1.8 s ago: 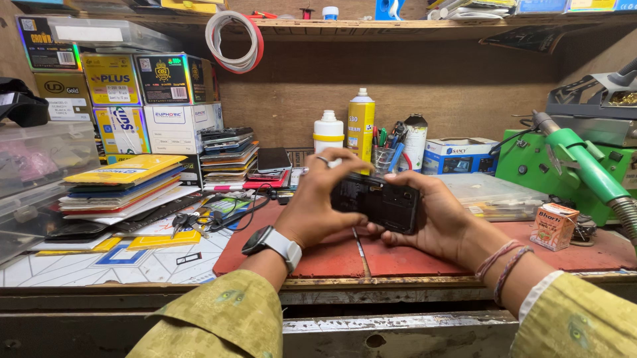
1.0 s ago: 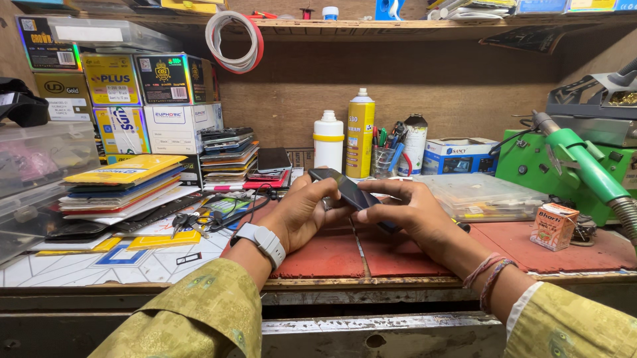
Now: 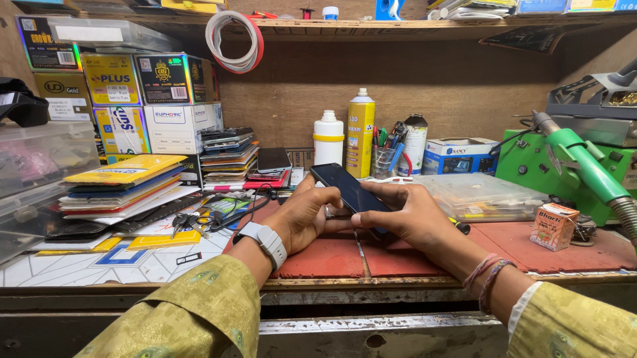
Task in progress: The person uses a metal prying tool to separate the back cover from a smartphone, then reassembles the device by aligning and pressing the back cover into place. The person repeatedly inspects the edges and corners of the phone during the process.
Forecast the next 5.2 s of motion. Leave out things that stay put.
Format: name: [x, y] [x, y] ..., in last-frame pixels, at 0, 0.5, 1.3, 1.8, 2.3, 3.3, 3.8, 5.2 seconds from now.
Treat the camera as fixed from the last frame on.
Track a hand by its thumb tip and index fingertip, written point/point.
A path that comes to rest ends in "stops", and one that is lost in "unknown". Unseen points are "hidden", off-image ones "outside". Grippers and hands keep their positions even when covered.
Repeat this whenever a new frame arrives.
black smartphone: [353, 197] [352, 197] [352, 199] [352, 199] [353, 199] [353, 199] [353, 199] [368, 190]
left hand: [340, 200]/[340, 177] [344, 206]/[339, 176] [345, 207]/[338, 176] [342, 202]/[341, 178] [342, 203]/[338, 176] [346, 206]/[338, 174] [347, 207]/[339, 178] [354, 201]/[357, 167]
right hand: [359, 220]/[360, 190] [357, 222]/[358, 189] [358, 224]/[359, 187] [360, 223]/[362, 188] [361, 224]/[362, 188] [359, 224]/[362, 187] [359, 223]/[362, 187] [380, 201]/[370, 187]

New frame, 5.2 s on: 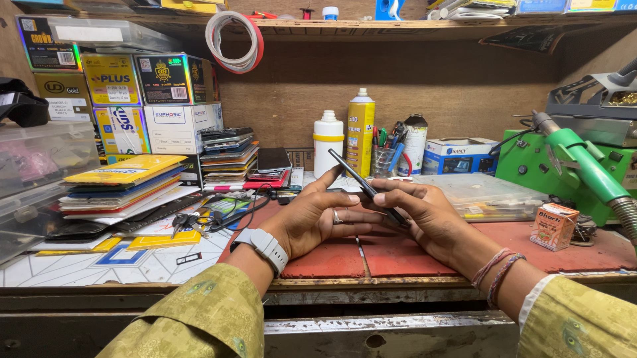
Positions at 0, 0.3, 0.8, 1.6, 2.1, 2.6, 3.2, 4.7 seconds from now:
black smartphone: [368, 189] [368, 189] [369, 199] [356, 204] [355, 203] [349, 208] stops
left hand: [355, 200]/[357, 166] [356, 201]/[358, 166] [372, 228]/[373, 180] [365, 223]/[366, 196] [376, 226]/[371, 193] [366, 239]/[341, 199] [365, 233]/[338, 205] [364, 232]/[344, 210]
right hand: [381, 201]/[370, 187] [380, 200]/[371, 186] [366, 193]/[370, 184] [391, 196]/[383, 186] [383, 201]/[381, 186] [370, 220]/[366, 214] [373, 218]/[373, 214] [401, 166]/[395, 166]

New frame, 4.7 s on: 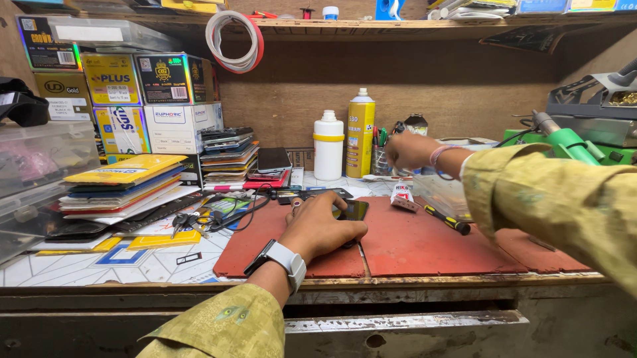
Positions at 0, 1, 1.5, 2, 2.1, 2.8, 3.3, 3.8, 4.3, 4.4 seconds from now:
thin metal prying tool: hidden [391, 209] [369, 194] [392, 196] [392, 195] [394, 196] [392, 197] [404, 192] stops
left hand: [362, 232]/[342, 210] [338, 231]/[331, 216] [339, 230]/[332, 216] [338, 224]/[334, 217] [338, 225]/[334, 218] [338, 225]/[333, 217] [338, 227]/[332, 222] stops
right hand: [399, 166]/[392, 166] [378, 174]/[376, 165] [366, 205]/[365, 206] [381, 203]/[376, 201] [379, 203]/[373, 200] [377, 202]/[374, 203] [374, 206]/[374, 203] [387, 197]/[387, 198] [384, 201]/[384, 200] [383, 202]/[383, 201]

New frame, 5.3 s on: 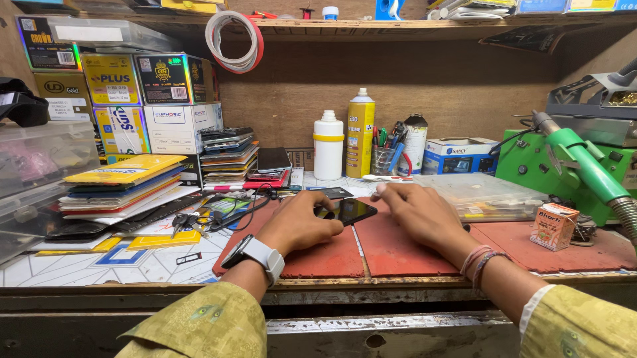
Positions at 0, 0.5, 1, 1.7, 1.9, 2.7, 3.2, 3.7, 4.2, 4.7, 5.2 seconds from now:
thin metal prying tool: [391, 206] [384, 213] [384, 212] [384, 212] [384, 211] [379, 213] [381, 213] [381, 213] hidden hidden hidden
left hand: [337, 227]/[329, 214] [350, 223]/[343, 207] [351, 222]/[342, 205] [351, 222]/[342, 206] [350, 223]/[344, 209] [351, 224]/[342, 208] [349, 224]/[342, 208] [362, 219]/[363, 206] [357, 221]/[361, 207] [355, 223]/[362, 207] [351, 226]/[366, 214]
right hand: [384, 194]/[385, 199] [382, 217]/[388, 213] [381, 217]/[383, 213] [380, 215]/[382, 211] [377, 214]/[381, 212] [387, 210]/[387, 213] stops

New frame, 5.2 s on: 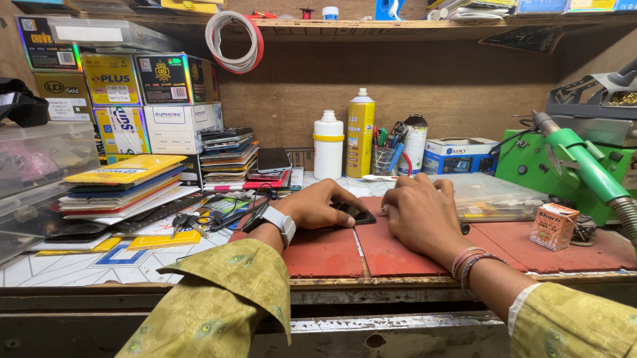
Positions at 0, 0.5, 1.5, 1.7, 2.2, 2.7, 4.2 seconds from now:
left hand: [351, 225]/[366, 213] [357, 225]/[364, 199] [355, 227]/[366, 211] [356, 227]/[366, 215] stops
right hand: [386, 210]/[387, 211] [391, 214]/[385, 217] [382, 216]/[378, 214] [382, 219]/[377, 217] [376, 225]/[374, 224] [381, 220]/[375, 217] [385, 217]/[381, 217]

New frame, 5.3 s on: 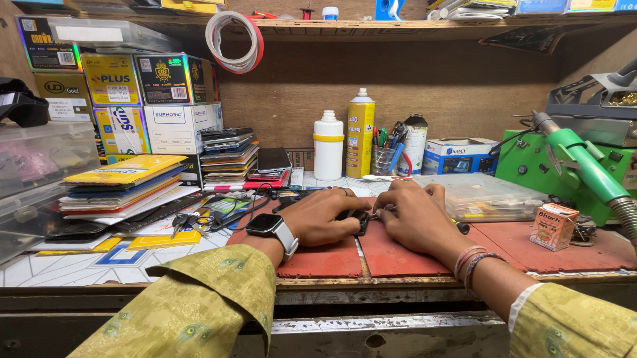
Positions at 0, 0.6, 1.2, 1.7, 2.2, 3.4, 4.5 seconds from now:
black smartphone: [351, 218] [344, 217] stops
left hand: [356, 224]/[366, 207] [354, 235]/[364, 215] [356, 236]/[320, 206] [332, 250]/[359, 202] [350, 249]/[343, 201] [339, 247]/[347, 207] [354, 244]/[349, 217]
right hand: [382, 216]/[379, 215] [383, 215]/[377, 214] [379, 219]/[376, 220] [376, 221]/[374, 221] [369, 224]/[365, 223] [374, 215]/[377, 213] [370, 217]/[372, 216]

